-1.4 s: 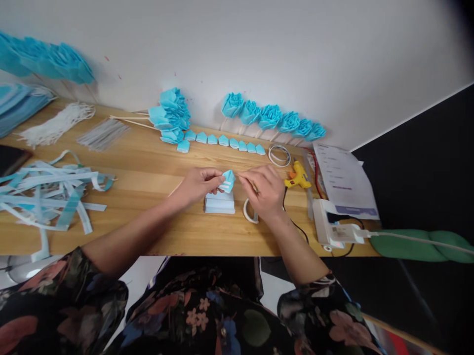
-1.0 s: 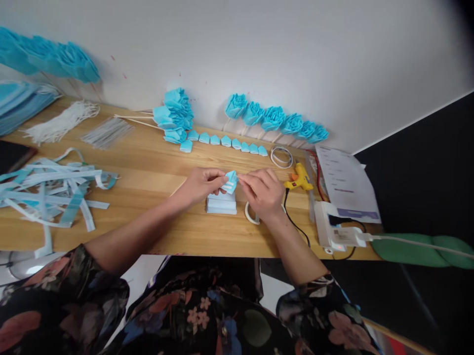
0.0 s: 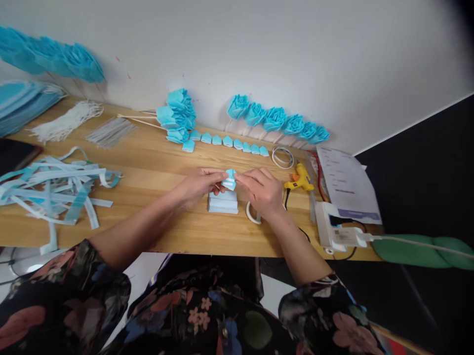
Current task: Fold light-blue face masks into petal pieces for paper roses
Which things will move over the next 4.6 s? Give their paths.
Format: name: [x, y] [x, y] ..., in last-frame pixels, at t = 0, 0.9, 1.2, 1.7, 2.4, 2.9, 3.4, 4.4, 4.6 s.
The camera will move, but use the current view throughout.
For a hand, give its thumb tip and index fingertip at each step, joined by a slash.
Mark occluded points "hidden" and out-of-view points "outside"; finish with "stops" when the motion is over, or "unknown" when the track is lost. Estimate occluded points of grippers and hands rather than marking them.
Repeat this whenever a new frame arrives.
left hand: [232, 176]/[230, 182] [231, 172]/[226, 180] [230, 172]/[226, 180] [235, 183]/[227, 185] [229, 185]/[225, 187] [233, 185]/[226, 187] [231, 185]/[224, 188] [232, 181]/[225, 185] [232, 180]/[226, 181]
right hand: [240, 180]/[232, 178] [233, 180]/[227, 159] [235, 180]/[230, 163] [235, 181]/[231, 163] [235, 184]/[229, 165] [235, 184]/[229, 165] [235, 184]/[229, 166] [236, 179]/[231, 162] [235, 180]/[231, 162]

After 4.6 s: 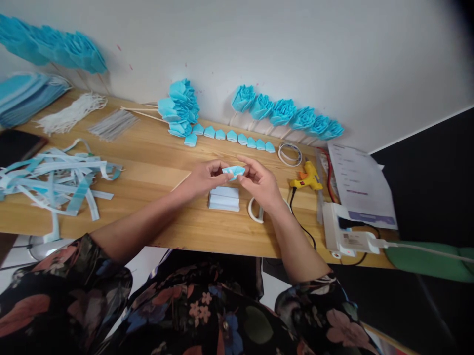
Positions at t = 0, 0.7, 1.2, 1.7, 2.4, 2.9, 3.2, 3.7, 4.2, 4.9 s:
folded light-blue mask petal: [234, 172] [236, 176] [233, 169] [233, 172] [232, 172] [231, 174] [233, 174] [230, 180] [232, 183] [232, 154]
left hand: [234, 176]/[228, 177] [230, 181]/[225, 184] [229, 173]/[225, 177] [232, 181]/[221, 185] [233, 182]/[222, 185] [231, 179]/[224, 183] [229, 179]/[226, 184] [233, 179]/[228, 181] [232, 180]/[227, 182] [215, 154]/[219, 142]
right hand: [237, 177]/[233, 157] [233, 181]/[229, 160] [237, 175]/[235, 153] [235, 180]/[231, 159] [235, 181]/[233, 155] [233, 181]/[229, 160] [234, 181]/[229, 161] [231, 182]/[229, 159] [234, 180]/[229, 161] [237, 156]/[241, 161]

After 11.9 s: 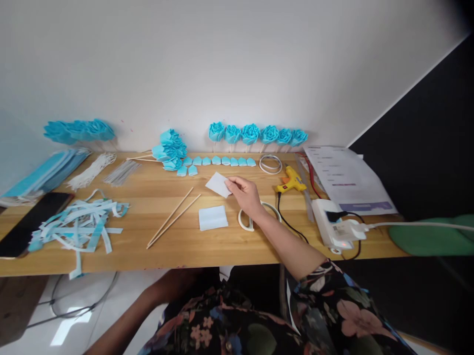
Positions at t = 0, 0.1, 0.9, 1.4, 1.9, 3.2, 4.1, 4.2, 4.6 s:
pale blue square mask piece: [219, 184] [218, 187] [210, 178] [210, 185] [209, 188] [214, 183] [209, 186] [209, 185] [208, 182]
left hand: [201, 286]/[214, 281] [198, 294]/[214, 288] [210, 180]/[208, 183] [210, 186]/[209, 189] [214, 190]/[212, 185] [216, 191]/[217, 194] [210, 187]/[209, 192] stops
right hand: [226, 182]/[223, 184] [224, 183]/[220, 184] [227, 173]/[218, 163] [220, 188]/[218, 188] [219, 188]/[219, 188] [217, 191]/[216, 169] [217, 194]/[206, 196] [216, 194]/[208, 196] [216, 192]/[209, 193]

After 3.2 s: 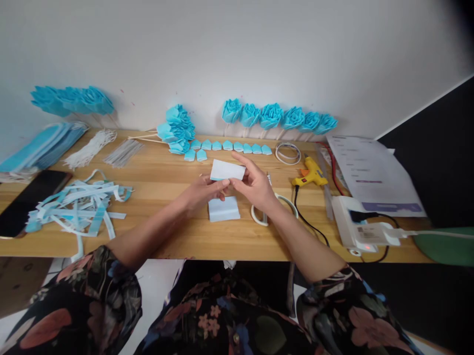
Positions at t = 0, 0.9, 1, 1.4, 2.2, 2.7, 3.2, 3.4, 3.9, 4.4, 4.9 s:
pale blue square mask piece: [227, 172] [222, 174] [222, 173] [221, 170] [222, 174] [221, 172] [223, 172] [223, 170] [227, 174] [227, 174] [220, 163]
left hand: [231, 181]/[230, 184] [224, 175]/[221, 182] [225, 175]/[222, 182] [225, 178]/[224, 183] [227, 183]/[227, 190] [227, 180]/[228, 187] [227, 182]/[225, 187] [224, 177]/[222, 183] [223, 172]/[222, 185] [224, 179]/[222, 187] [217, 170]/[215, 175]
right hand: [230, 180]/[230, 155] [230, 184]/[218, 185] [229, 184]/[220, 186] [229, 182]/[221, 182] [229, 178]/[229, 177] [231, 177]/[231, 176] [231, 177]/[230, 160] [229, 179]/[227, 161] [229, 179]/[225, 163] [229, 180]/[226, 163] [227, 184]/[229, 158]

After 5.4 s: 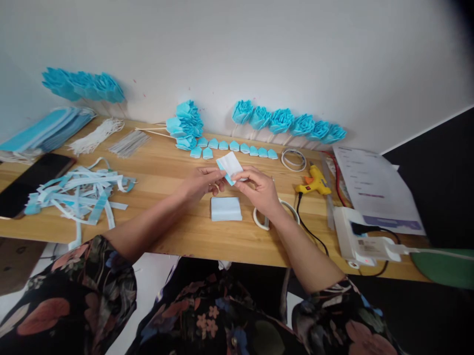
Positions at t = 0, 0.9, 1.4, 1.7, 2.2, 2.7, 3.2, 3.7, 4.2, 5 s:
pale blue square mask piece: [230, 167] [228, 166] [229, 168] [232, 169] [234, 175] [236, 182] [233, 187] [232, 187] [230, 184] [227, 185]
left hand: [230, 173]/[225, 182] [230, 173]/[223, 182] [231, 175]/[228, 185] [233, 179]/[228, 186] [234, 180]/[225, 184] [235, 184]/[228, 192] [233, 182]/[226, 192] [234, 181]/[230, 189] [231, 176]/[229, 183] [231, 178]/[231, 183]
right hand: [235, 183]/[230, 179] [233, 183]/[230, 182] [238, 176]/[238, 174] [237, 176]/[239, 159] [232, 182]/[231, 165] [234, 179]/[233, 174] [236, 179]/[234, 177] [240, 183]/[233, 183] [242, 174]/[233, 174] [230, 186]/[236, 192]

